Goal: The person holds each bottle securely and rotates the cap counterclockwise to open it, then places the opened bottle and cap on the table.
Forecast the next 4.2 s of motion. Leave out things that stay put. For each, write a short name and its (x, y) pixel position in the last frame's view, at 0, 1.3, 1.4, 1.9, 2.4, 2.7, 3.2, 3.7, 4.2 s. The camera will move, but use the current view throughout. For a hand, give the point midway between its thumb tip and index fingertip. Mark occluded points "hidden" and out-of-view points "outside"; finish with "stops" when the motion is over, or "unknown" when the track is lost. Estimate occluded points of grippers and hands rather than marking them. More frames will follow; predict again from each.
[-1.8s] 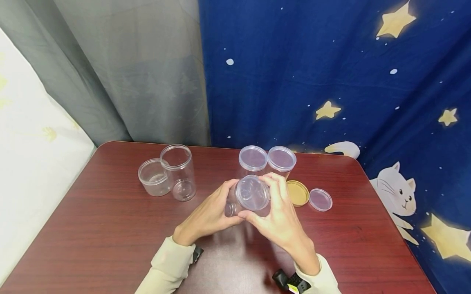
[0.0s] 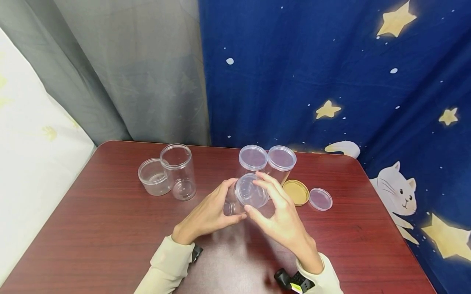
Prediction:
tall clear plastic jar: (239, 198) (241, 199) (241, 198) (241, 199) (241, 199) (240, 199) (234, 192) (226, 183) (218, 177)
clear plastic screw lid: (252, 191) (254, 192) (254, 193) (254, 193) (254, 193) (255, 194) (261, 191) (277, 187) (290, 186)
left hand: (238, 198) (240, 200) (239, 199) (238, 199) (237, 199) (237, 199) (230, 192) (221, 183) (212, 176)
right hand: (246, 196) (248, 193) (248, 192) (247, 192) (247, 193) (247, 194) (254, 191) (270, 184) (282, 184)

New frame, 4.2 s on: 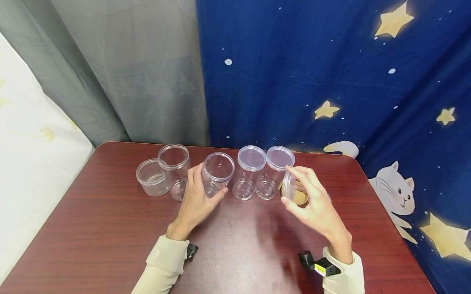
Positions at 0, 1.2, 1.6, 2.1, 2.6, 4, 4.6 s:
tall clear plastic jar: (216, 177) (204, 172) stops
clear plastic screw lid: (288, 186) (294, 194) (290, 197) (282, 205) (282, 207) (280, 214) (278, 216)
tall clear lidless jar: (177, 172) (169, 169) stops
left hand: (211, 176) (197, 169) (196, 170) (197, 169) (195, 170) (231, 182) (239, 173)
right hand: (281, 185) (291, 192) (286, 196) (279, 204) (279, 207) (277, 215) (275, 219)

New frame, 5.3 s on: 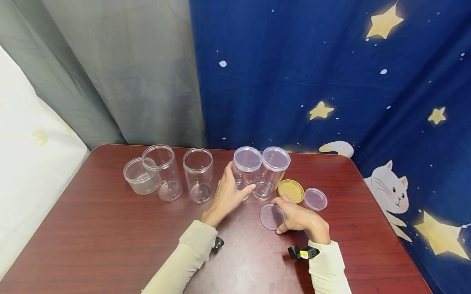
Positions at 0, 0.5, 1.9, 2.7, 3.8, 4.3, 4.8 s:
tall clear plastic jar: (244, 176) (240, 176) (252, 199) (250, 200) (249, 203) stops
clear plastic screw lid: (247, 158) (243, 159) (266, 189) (265, 190) (265, 194) (265, 195) (264, 198)
left hand: (238, 173) (235, 175) (246, 202) (245, 202) (245, 204) stops
right hand: (271, 220) (270, 221) (261, 190) (257, 191) (257, 196) (257, 199) (257, 203)

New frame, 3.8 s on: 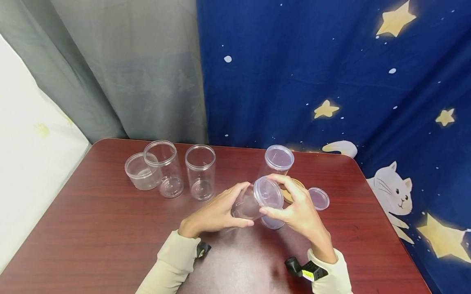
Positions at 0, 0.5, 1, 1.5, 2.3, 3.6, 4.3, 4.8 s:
clear plastic screw lid: (269, 194) (269, 195) (268, 198) (268, 204) (265, 188) (265, 189) (264, 194) (264, 193)
right hand: (260, 195) (260, 198) (260, 202) (263, 210) (253, 187) (252, 187) (250, 195) (252, 195)

